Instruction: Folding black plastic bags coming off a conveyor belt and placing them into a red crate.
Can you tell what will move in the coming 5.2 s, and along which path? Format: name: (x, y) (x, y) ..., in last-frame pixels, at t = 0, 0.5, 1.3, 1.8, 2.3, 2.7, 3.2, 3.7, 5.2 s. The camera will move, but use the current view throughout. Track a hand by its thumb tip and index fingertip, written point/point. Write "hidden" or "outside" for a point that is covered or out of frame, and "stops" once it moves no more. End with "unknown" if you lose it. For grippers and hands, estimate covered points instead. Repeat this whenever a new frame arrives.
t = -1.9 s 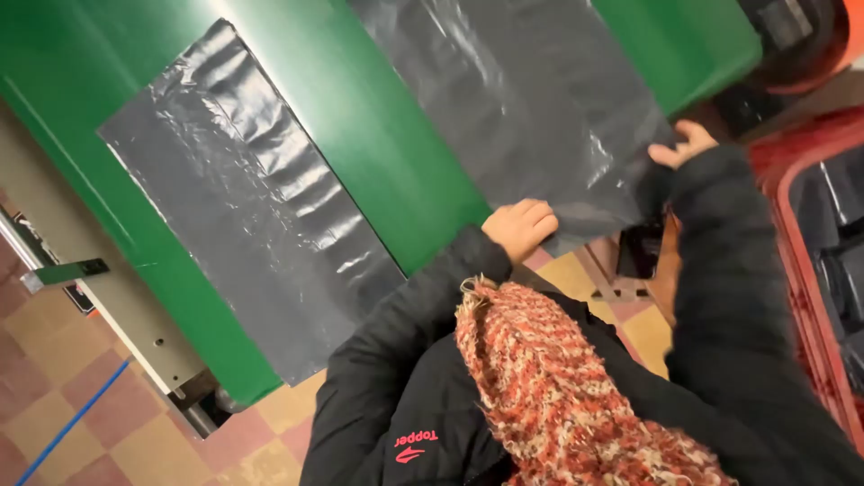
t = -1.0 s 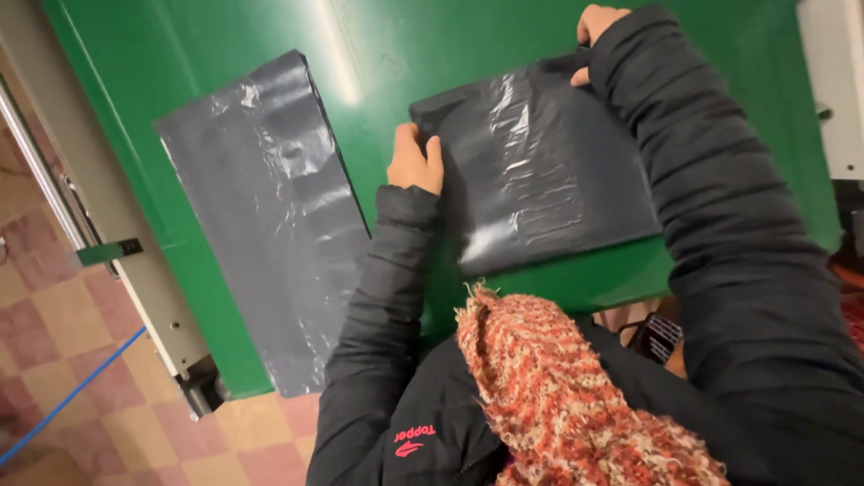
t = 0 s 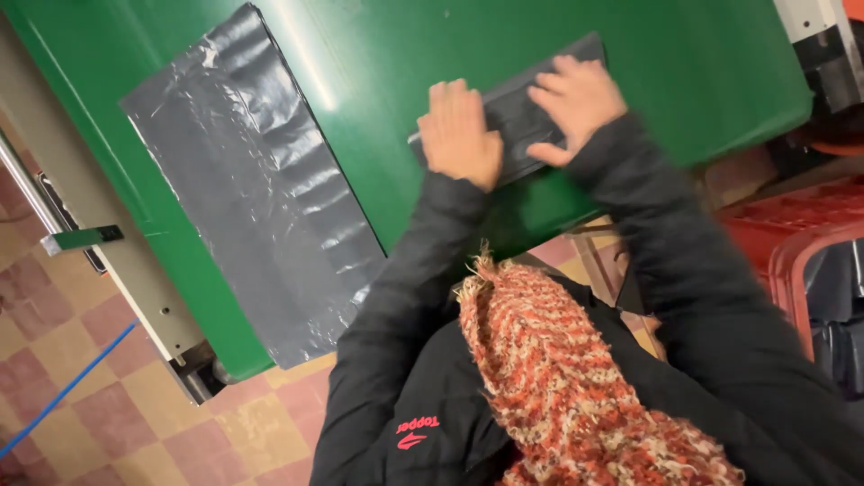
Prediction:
black plastic bag: (516, 119) (510, 128) (561, 125) (546, 126) stops
black plastic bag: (254, 186) (254, 186) (254, 186) (311, 225) (321, 194) (331, 159) (331, 169) (326, 198) (408, 185)
left hand: (491, 134)/(469, 89) (479, 212)/(441, 155) (525, 108)/(506, 108) (415, 317)/(376, 281) (284, 350)/(278, 344) (183, 162)/(178, 158) (219, 151)/(198, 146) (191, 215)/(241, 190) (346, 215)/(335, 206)
right hand: (528, 151)/(532, 94) (553, 108)/(582, 52) (584, 146)/(582, 143) (437, 290)/(415, 263) (422, 272)/(415, 266) (306, 93)/(313, 80) (314, 100)/(310, 60) (336, 217)/(336, 218) (442, 187)/(455, 168)

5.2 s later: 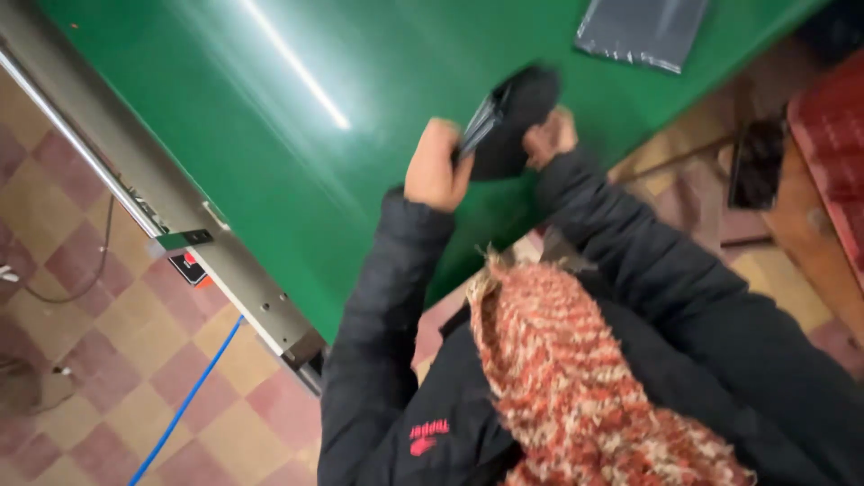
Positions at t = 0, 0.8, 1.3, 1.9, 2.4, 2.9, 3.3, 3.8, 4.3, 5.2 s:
black plastic bag: (641, 27) outside outside outside hidden hidden hidden hidden hidden hidden
black plastic bag: (510, 121) outside outside outside outside outside outside outside hidden hidden
left hand: (469, 150)/(461, 138) outside outside (629, 27)/outside (632, 82)/(625, 76) (640, 86)/(612, 109) (635, 96)/(626, 58) (638, 60)/(611, 13) (584, 45)/(587, 29) outside
right hand: (533, 128)/(541, 107) outside outside outside (826, 124)/(846, 100) outside outside outside outside outside

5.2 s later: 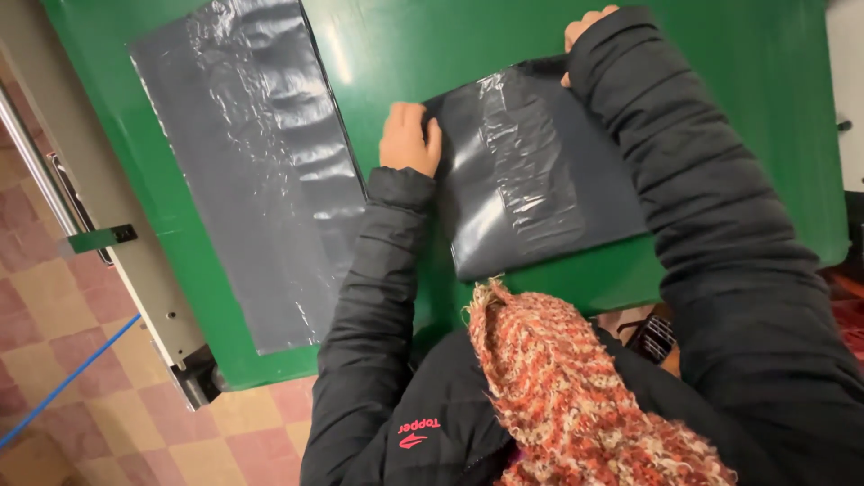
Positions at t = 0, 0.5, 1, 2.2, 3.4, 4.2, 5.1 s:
black plastic bag: (533, 169) (526, 204) (558, 202) (588, 214) (594, 209) stops
black plastic bag: (250, 169) (250, 169) (250, 169) (250, 169) (331, 230) (334, 179) (362, 224)
left hand: (437, 122)/(429, 115) (387, 191)/(452, 183) (531, 228)/(533, 184) (542, 217)/(520, 197) (273, 293)/(273, 288) (248, 175)/(301, 163) (361, 291)/(356, 283)
right hand: (567, 81)/(576, 47) (610, 218)/(599, 212) (499, 204)/(507, 155) (654, 235)/(640, 236) (451, 243)/(456, 223) (354, 111)/(348, 92) (367, 289)/(349, 278)

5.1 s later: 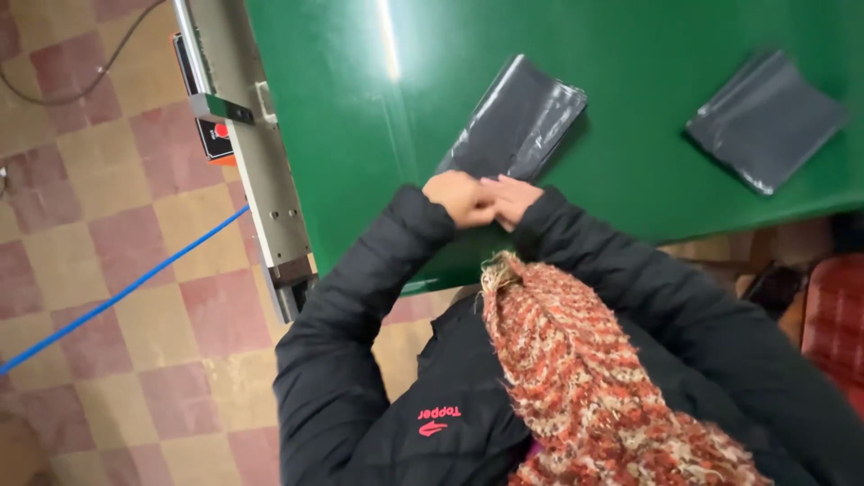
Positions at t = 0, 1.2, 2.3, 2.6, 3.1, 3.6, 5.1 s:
black plastic bag: (767, 121) (767, 131) outside outside outside hidden hidden
black plastic bag: (510, 132) (792, 115) outside outside outside hidden hidden
black plastic bag: hidden hidden hidden hidden hidden outside (789, 43)
left hand: (491, 212)/(482, 207) (755, 76)/(733, 71) outside (767, 131)/(781, 102) (668, 135)/(674, 114) (646, 173)/(619, 177) (701, 91)/(695, 80)
right hand: (498, 210)/(485, 193) (815, 121)/outside outside outside outside (848, 151)/(830, 162) outside

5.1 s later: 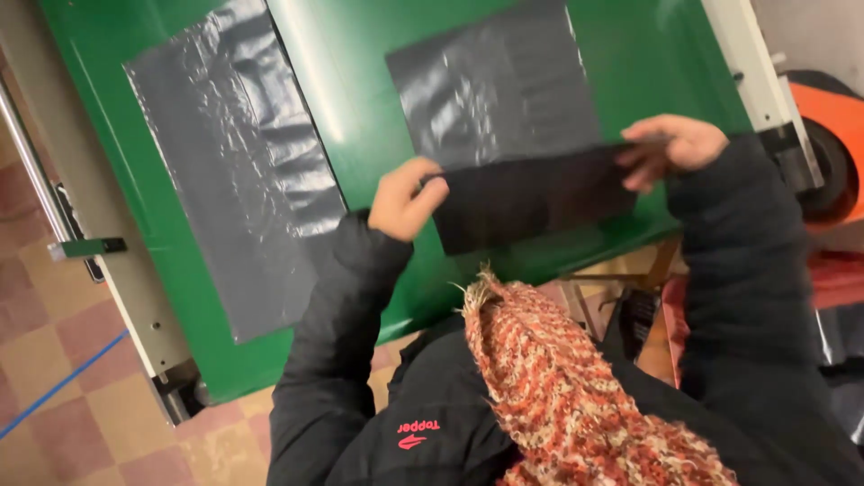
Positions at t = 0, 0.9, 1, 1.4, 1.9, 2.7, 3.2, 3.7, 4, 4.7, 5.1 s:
black plastic bag: (502, 135) (493, 115) (495, 134) (498, 155) (501, 161) (540, 175) (552, 166) stops
black plastic bag: (236, 169) (236, 169) (236, 169) (236, 169) (236, 169) (236, 169) (236, 169) (306, 185) (339, 173) (352, 157) (351, 181)
left hand: (441, 184)/(440, 174) (400, 122)/(439, 118) (377, 132)/(430, 124) (409, 162)/(399, 148) (497, 200)/(474, 144) (503, 165)/(490, 170) (394, 270)/(361, 232) (321, 283)/(312, 270) (276, 303)/(273, 294) (232, 132)/(206, 124) (202, 194)/(255, 173)
right hand: (660, 148)/(633, 136) (543, 69)/(542, 54) (564, 117)/(555, 107) (571, 171)/(563, 165) (511, 157)/(523, 113) (570, 202)/(562, 190) (463, 220)/(456, 207) (356, 270)/(336, 250) (420, 248)/(417, 237) (333, 82)/(334, 50) (348, 169)/(340, 170)

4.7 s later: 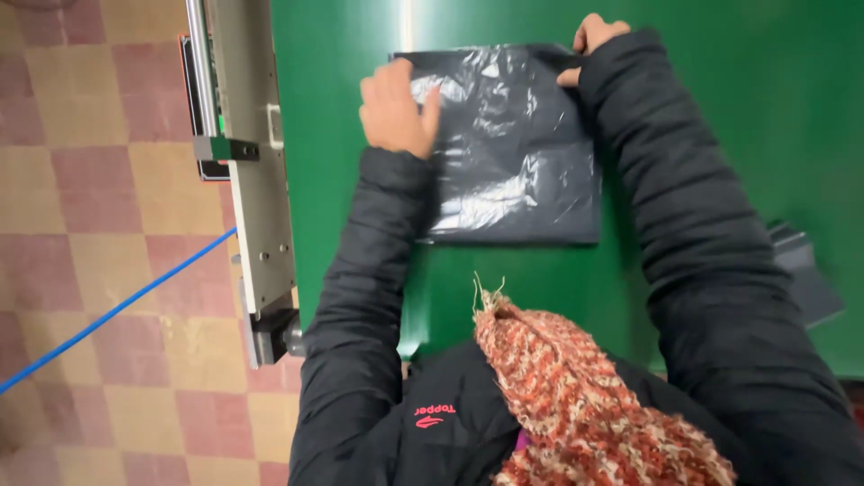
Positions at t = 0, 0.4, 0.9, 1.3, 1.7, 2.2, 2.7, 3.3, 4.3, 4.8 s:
black plastic bag: (807, 277) (807, 277) (807, 277) (807, 277) (807, 277) (767, 282) (735, 213) outside (856, 360) hidden
black plastic bag: (499, 146) (496, 176) (504, 165) (531, 197) (527, 188) (743, 237) (674, 166) outside (857, 354) hidden
left hand: (439, 97)/(415, 77) (359, 144)/(421, 140) (437, 242)/(432, 230) (493, 184)/(487, 215) (514, 217)/(500, 209) (780, 237)/(763, 219) (724, 182)/(705, 160) (858, 317)/outside (744, 297)/(751, 291) (697, 340)/(671, 341)
right hand: (562, 78)/(585, 43) (568, 204)/(564, 205) (500, 257)/(490, 232) (554, 257)/(555, 242) (547, 241)/(550, 223) (805, 293)/outside (759, 218)/(841, 186) outside (832, 345)/(850, 337) outside

